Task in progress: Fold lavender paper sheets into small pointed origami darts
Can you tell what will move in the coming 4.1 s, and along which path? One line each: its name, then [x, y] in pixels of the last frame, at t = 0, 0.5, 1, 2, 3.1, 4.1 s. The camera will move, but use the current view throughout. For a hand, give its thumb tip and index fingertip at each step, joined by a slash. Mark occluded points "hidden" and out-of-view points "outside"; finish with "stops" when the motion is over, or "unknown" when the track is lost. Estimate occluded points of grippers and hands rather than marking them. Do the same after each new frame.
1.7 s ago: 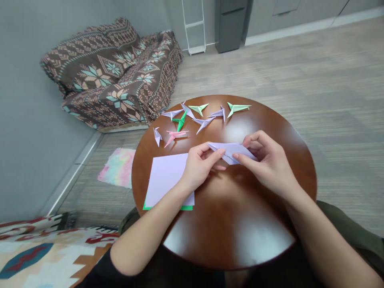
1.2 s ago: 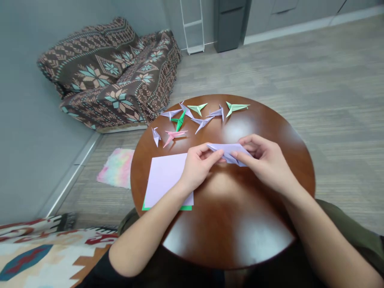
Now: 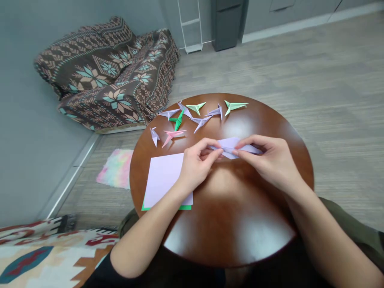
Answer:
partly folded lavender paper: [230, 147] [230, 151] [228, 150] [226, 152] [226, 155] [225, 164]
left hand: [225, 152]/[220, 150] [228, 153]/[218, 154] [222, 148]/[209, 141] [219, 146]/[216, 149] [224, 152]/[222, 156] [224, 150]/[221, 155]
right hand: [235, 152]/[236, 152] [236, 153]/[237, 156] [233, 154]/[245, 148] [230, 156]/[230, 155] [228, 158]/[231, 165] [226, 155]/[228, 155]

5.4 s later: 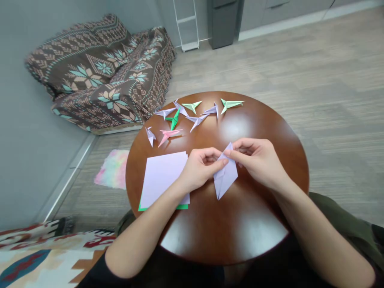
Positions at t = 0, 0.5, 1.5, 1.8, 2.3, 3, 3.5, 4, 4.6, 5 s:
partly folded lavender paper: [226, 173] [225, 174] [227, 165] [225, 165] [225, 163] [224, 161] [224, 162] [224, 164] [223, 163] [220, 159]
left hand: [235, 162]/[229, 164] [235, 166]/[229, 166] [228, 163]/[222, 165] [227, 160]/[223, 163] [226, 157]/[222, 160] [226, 159]/[221, 164] [226, 160]/[220, 164] [227, 160]/[223, 166] [226, 160]/[219, 165] [223, 156]/[215, 162]
right hand: [222, 155]/[229, 157] [232, 144]/[234, 147] [234, 162]/[236, 168] [230, 163]/[231, 168] [230, 161]/[231, 165] [230, 160]/[235, 167] [229, 160]/[233, 167] [228, 160]/[231, 165] [236, 160]/[234, 164] [240, 146]/[239, 145]

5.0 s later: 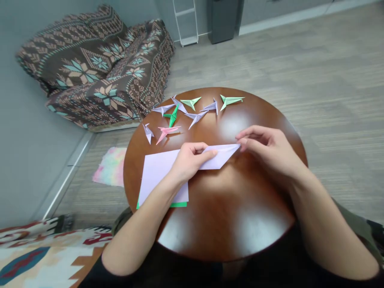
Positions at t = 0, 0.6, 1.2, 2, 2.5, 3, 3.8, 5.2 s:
partly folded lavender paper: [218, 156] [219, 174] [219, 178] [222, 172] [224, 169] [224, 171] [231, 167] [222, 140]
left hand: [222, 153]/[213, 160] [232, 161]/[226, 164] [232, 161]/[225, 167] [232, 164]/[225, 167] [229, 166]/[222, 167] [228, 168]/[221, 171] [221, 170]/[217, 172] [221, 150]/[220, 144]
right hand: [239, 143]/[239, 143] [230, 156]/[229, 164] [227, 157]/[228, 162] [227, 160]/[230, 165] [231, 159]/[234, 165] [231, 167]/[231, 172] [240, 163]/[239, 166] [227, 150]/[228, 146]

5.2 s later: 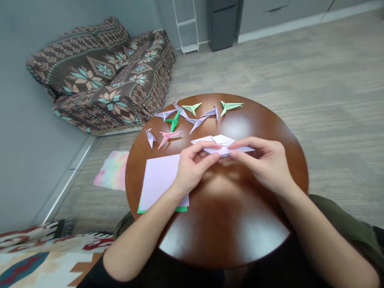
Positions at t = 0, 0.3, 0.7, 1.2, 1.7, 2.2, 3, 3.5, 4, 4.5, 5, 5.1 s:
partly folded lavender paper: [222, 146] [221, 146] [221, 146] [221, 149] [221, 150] [226, 166] [219, 178] [220, 165] [220, 166] [219, 169] [219, 176] [217, 178]
left hand: [221, 155]/[220, 149] [221, 152]/[219, 152] [221, 155]/[218, 152] [221, 151]/[217, 154] [221, 152]/[213, 160] [227, 161]/[224, 160] [232, 178]/[230, 178] [230, 160]/[226, 160] [227, 161]/[222, 153] [229, 164]/[226, 162] [236, 172]/[229, 177] [237, 175]/[228, 179]
right hand: [227, 155]/[228, 152] [225, 157]/[228, 157] [225, 157]/[230, 157] [223, 156]/[232, 159] [222, 154]/[238, 161] [227, 167]/[234, 161] [230, 175]/[236, 172] [224, 159]/[229, 158] [224, 156]/[228, 159] [223, 162]/[227, 164] [227, 164]/[229, 164] [226, 167]/[229, 167]

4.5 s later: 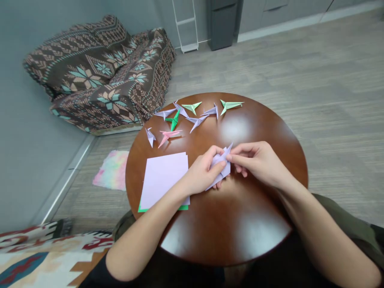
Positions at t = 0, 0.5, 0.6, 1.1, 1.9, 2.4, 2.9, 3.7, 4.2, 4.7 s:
partly folded lavender paper: [220, 168] [220, 174] [218, 176] [218, 178] [211, 182] [210, 183] [216, 177] [215, 177] [215, 178] [218, 177]
left hand: [230, 163]/[227, 161] [237, 171]/[230, 175] [238, 173]/[229, 177] [237, 173]/[231, 178] [228, 183]/[221, 187] [235, 181]/[221, 190] [235, 169]/[229, 182] [234, 169]/[227, 180] [237, 170]/[229, 181] [239, 168]/[233, 179]
right hand: [224, 161]/[228, 163] [227, 163]/[229, 162] [227, 165]/[229, 165] [224, 163]/[234, 169] [231, 171]/[234, 171] [230, 175]/[234, 175] [228, 162]/[229, 163] [231, 155]/[230, 163] [229, 155]/[231, 161] [231, 156]/[232, 159]

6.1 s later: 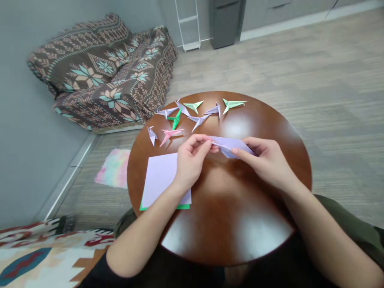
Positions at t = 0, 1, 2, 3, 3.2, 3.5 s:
partly folded lavender paper: [231, 147] [229, 155] [229, 159] [222, 168] [234, 140] [229, 139]
left hand: [213, 142]/[211, 142] [213, 141]/[211, 145] [221, 148]/[218, 149] [230, 157]/[230, 160] [216, 144]/[213, 131] [229, 153]/[221, 144]
right hand: [230, 151]/[232, 155] [230, 155]/[230, 159] [228, 156]/[226, 161] [226, 164]/[233, 167] [244, 141]/[247, 143] [239, 143]/[240, 145]

